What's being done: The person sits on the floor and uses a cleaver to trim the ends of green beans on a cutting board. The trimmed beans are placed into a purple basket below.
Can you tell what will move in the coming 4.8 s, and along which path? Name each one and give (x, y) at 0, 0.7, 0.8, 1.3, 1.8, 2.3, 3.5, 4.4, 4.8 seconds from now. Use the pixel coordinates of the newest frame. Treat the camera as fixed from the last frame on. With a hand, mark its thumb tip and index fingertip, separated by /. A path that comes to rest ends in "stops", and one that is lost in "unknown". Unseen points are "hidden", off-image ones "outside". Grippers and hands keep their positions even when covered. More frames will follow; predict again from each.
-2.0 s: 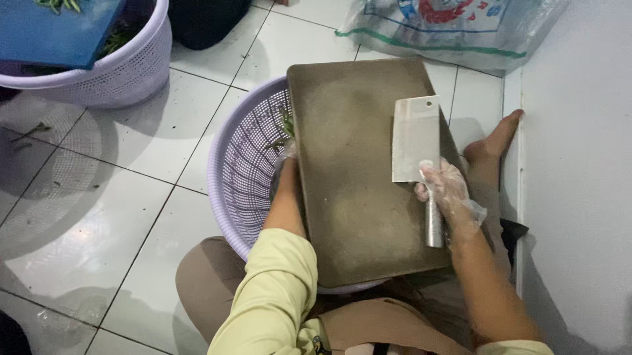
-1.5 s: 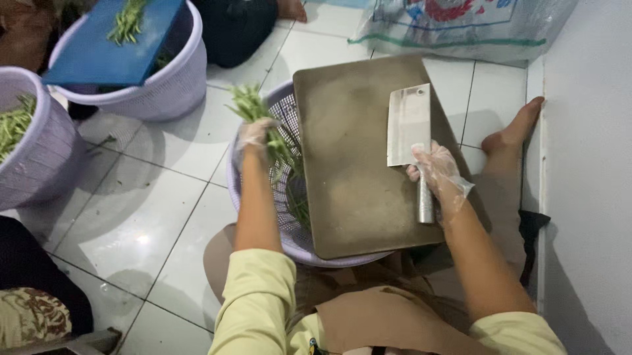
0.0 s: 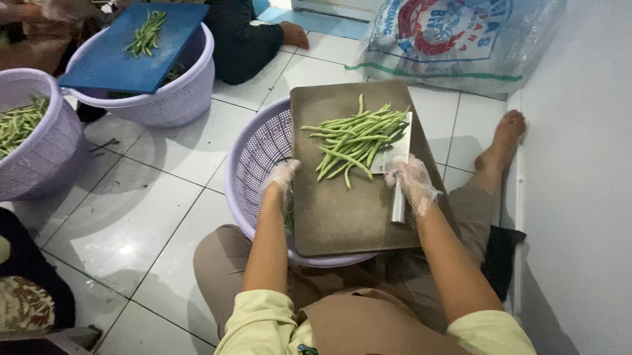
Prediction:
steel cleaver: (397, 160) (409, 157) (410, 157) (408, 159) (409, 160) (401, 158) (394, 158) (363, 160) (360, 152)
brown cutting board: (363, 166) (366, 159) (366, 159) (364, 161) (363, 162) (364, 164) (371, 170) (333, 173) (322, 166)
small handful of green beans: hidden hidden hidden hidden hidden (285, 159) (353, 123) hidden hidden
left hand: (300, 164)/(295, 170) (331, 151)/(331, 160) (335, 150)/(336, 159) (329, 149)/(332, 158) (335, 148)/(337, 156) (294, 141)/(297, 148) (382, 115)/(366, 88) (273, 188)/(263, 188) (289, 161)/(245, 133)
right hand: (394, 158)/(390, 155) (409, 163)/(408, 161) (411, 164)/(409, 162) (409, 165)/(409, 161) (410, 165)/(409, 165) (403, 164)/(401, 162) (393, 160)/(392, 160) (360, 157)/(361, 158) (355, 154)/(355, 157)

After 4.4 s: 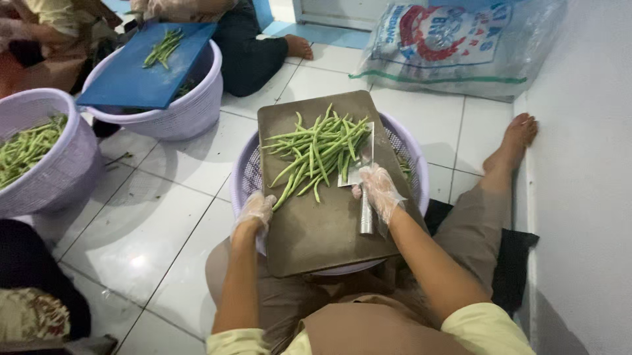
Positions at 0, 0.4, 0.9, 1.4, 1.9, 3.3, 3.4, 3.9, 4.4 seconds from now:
steel cleaver: (360, 168) (357, 160) (362, 158) (366, 156) (395, 151) (391, 137) (385, 143) (385, 147) (403, 145)
brown cutting board: (331, 180) (312, 174) stops
large handful of green beans: (318, 148) (318, 148) (310, 137) (308, 136) (298, 145) stops
small bunch of green beans: hidden hidden hidden hidden hidden (347, 183) (347, 183) (343, 156) (352, 182)
left hand: (273, 197)/(263, 197) (287, 170)/(245, 143) (342, 161)/(326, 116) (326, 161)/(320, 117) (355, 150)/(339, 149) (369, 184)/(370, 183) (369, 182)/(368, 183) (346, 145)/(347, 149) (359, 174)/(354, 175)
right hand: (358, 165)/(359, 166) (353, 162)/(353, 165) (360, 163)/(358, 160) (367, 160)/(370, 159) (384, 160)/(395, 153) (407, 161)/(406, 155) (400, 162)/(399, 162) (404, 172)/(406, 169) (415, 181)/(416, 179)

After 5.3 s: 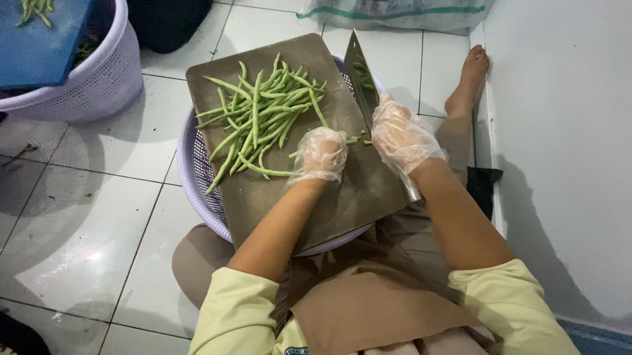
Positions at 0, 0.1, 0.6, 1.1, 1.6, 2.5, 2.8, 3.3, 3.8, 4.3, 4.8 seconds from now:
steel cleaver: (366, 91) (361, 94) (367, 104) (359, 109) (369, 101) (376, 90) (354, 102) (367, 105) (351, 105) (368, 100) (357, 109)
small bunch of green beans: (328, 145) (328, 145) (321, 131) (311, 127) (325, 158) (318, 139) (306, 131) (324, 140) (326, 144) (328, 153) (281, 152)
left hand: (340, 139)/(335, 144) (342, 140)/(337, 144) (329, 131)/(327, 128) (326, 125)/(319, 124) (337, 151)/(333, 153) (318, 129)/(318, 129) (309, 117)/(310, 115) (322, 144)/(323, 140) (331, 145)/(328, 142) (337, 143)/(332, 140) (284, 158)/(284, 156)
right hand: (402, 127)/(395, 113) (387, 129)/(383, 111) (399, 139)/(401, 134) (375, 142)/(375, 137) (405, 138)/(401, 127) (402, 126)/(403, 118) (373, 128)/(366, 128) (393, 130)/(398, 122) (370, 130)/(363, 130) (393, 139)/(391, 135) (373, 136)/(373, 129)

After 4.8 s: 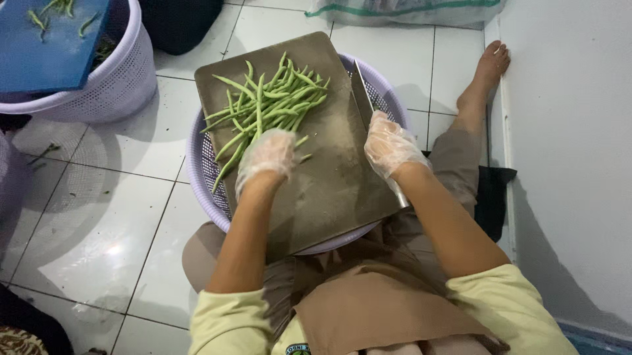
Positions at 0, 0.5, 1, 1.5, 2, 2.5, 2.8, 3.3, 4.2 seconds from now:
steel cleaver: (365, 106) (376, 95) (366, 106) (365, 102) (366, 95) (355, 75) (347, 71) stops
small bunch of green beans: (288, 151) (346, 146) (342, 150) (319, 136) (334, 156) (326, 150) (326, 143) (325, 138) (327, 137)
left hand: (292, 156)/(292, 154) (346, 142)/(339, 147) (339, 150)/(336, 148) (332, 129)/(330, 125) (339, 140)/(333, 136) (334, 122)/(332, 119) (333, 122)/(331, 119) (336, 112)/(334, 108) (335, 115)/(334, 113)
right hand: (381, 134)/(382, 127) (395, 125)/(396, 122) (381, 130)/(380, 125) (382, 129)/(380, 125) (393, 138)/(393, 130) (360, 85)/(359, 87) (347, 80)/(348, 78) (343, 78)/(342, 71) (345, 78)/(345, 73)

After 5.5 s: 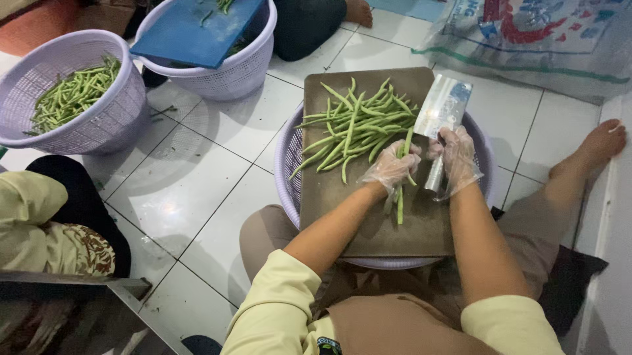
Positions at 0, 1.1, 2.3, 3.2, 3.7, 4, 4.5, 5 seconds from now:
steel cleaver: (441, 118) (551, 157) (508, 220) (508, 216) (512, 212) (509, 210) (509, 206) (502, 207)
small bunch of green beans: (402, 177) (385, 197) (404, 284) hidden hidden (381, 282) stops
left hand: (418, 158)/(419, 152) (407, 182)/(405, 178) (395, 278)/(404, 272) (452, 264)/(459, 262) (442, 285)/(449, 290) (459, 233)/(467, 237) (455, 174)/(458, 161) (366, 108)/(359, 102)
right hand: (441, 126)/(441, 121) (563, 177)/(540, 185) (491, 232)/(488, 235) (500, 222)/(494, 222) (507, 210)/(498, 212) (502, 211)/(494, 213) (503, 200)/(493, 204) (501, 204)/(490, 207)

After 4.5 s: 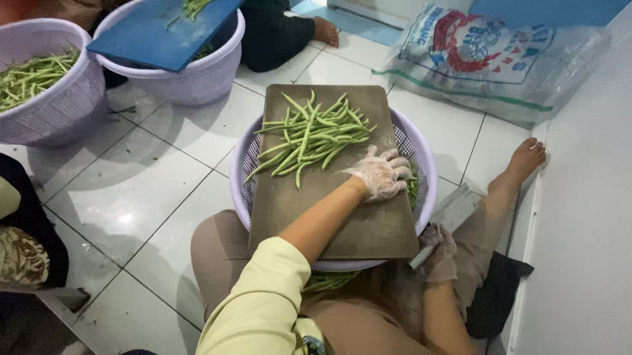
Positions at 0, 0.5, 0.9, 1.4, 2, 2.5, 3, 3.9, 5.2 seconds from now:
steel cleaver: (449, 217) (444, 219) (478, 225) (408, 156) (404, 160) (400, 157) (399, 155) (421, 154) (408, 155)
brown cutting board: (332, 170) (325, 181) stops
few green beans: hidden hidden (291, 138) (374, 192) (367, 167) (365, 177) (311, 153) (340, 154) (350, 162)
left hand: (403, 187)/(407, 175) (323, 121)/(317, 116) (306, 129)/(305, 133) (372, 189)/(363, 191) (371, 164)/(370, 165) (369, 169)/(370, 169) (321, 153)/(325, 150) (344, 143)/(348, 146) (341, 167)/(345, 166)
right hand: (444, 212)/(436, 215) (443, 215)/(434, 218) (472, 225)/(462, 230) (416, 182)/(418, 185) (412, 185)/(413, 186) (405, 181)/(408, 178) (407, 182)/(411, 176) (420, 177)/(419, 177) (424, 185)/(428, 185)

